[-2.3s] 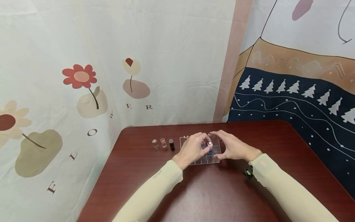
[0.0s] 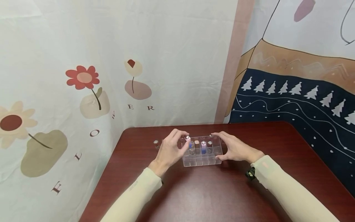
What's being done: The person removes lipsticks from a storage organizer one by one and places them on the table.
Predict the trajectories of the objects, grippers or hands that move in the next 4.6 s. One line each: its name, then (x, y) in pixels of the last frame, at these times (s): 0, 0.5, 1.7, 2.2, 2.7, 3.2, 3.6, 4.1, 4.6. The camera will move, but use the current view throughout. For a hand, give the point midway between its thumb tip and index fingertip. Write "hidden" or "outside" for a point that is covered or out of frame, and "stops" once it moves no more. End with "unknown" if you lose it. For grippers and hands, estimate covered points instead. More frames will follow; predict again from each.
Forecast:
pink and blue gradient lipstick: (189, 142) (178, 143) (157, 148) (153, 148) (150, 146) stops
left hand: (183, 139) (171, 140) (151, 146) (147, 144) (144, 143) (143, 141) (141, 139) (144, 137) (151, 138)

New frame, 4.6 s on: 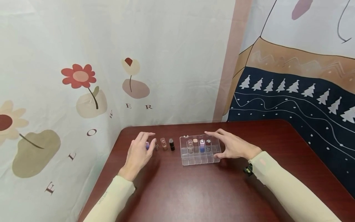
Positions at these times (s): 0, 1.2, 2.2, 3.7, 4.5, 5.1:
clear-capped beige lipstick: (190, 146) (190, 146) (190, 146) (190, 144) (189, 143) (183, 142)
left hand: (150, 138) (179, 143) (185, 143) (186, 142) (184, 138) (177, 136)

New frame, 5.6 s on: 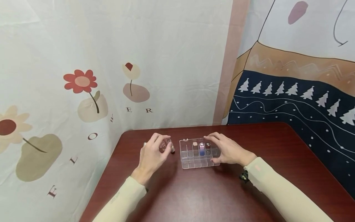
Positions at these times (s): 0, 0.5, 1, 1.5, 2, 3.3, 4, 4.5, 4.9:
clear-capped beige lipstick: (171, 146) (171, 151) (170, 154) (170, 155) (171, 154) hidden hidden hidden hidden
left hand: (165, 142) (164, 147) (164, 150) (164, 151) (166, 152) (177, 146) (190, 145) stops

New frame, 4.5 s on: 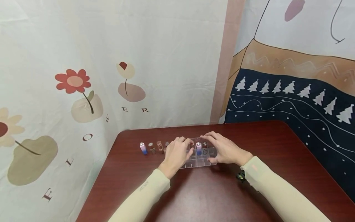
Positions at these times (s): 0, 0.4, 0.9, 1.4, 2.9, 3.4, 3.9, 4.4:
brown lipstick with rose-gold top: (192, 147) (192, 148) (192, 148) (193, 147) (177, 146) (168, 145) (162, 146) (159, 147)
left hand: (187, 146) (188, 146) (187, 145) (188, 143) (171, 141) (162, 142) (156, 143) (153, 143)

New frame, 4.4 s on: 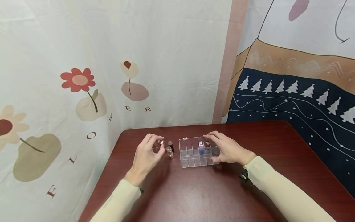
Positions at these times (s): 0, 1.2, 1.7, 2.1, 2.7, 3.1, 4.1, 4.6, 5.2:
left hand: (156, 142) (154, 150) (155, 151) (156, 151) (155, 151) (156, 149) (167, 146) (179, 145) (194, 146)

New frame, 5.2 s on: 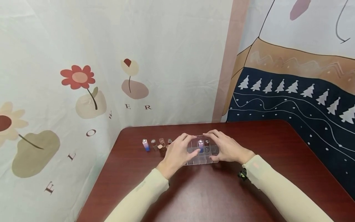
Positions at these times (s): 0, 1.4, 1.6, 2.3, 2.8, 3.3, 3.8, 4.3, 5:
pink and blue gradient lipstick: (201, 146) (201, 145) (201, 146) (201, 145) (202, 144) (202, 143) (201, 141) (196, 141) (178, 138)
left hand: (193, 144) (197, 144) (197, 144) (197, 142) (197, 140) (197, 140) (196, 139) (191, 138) (172, 137)

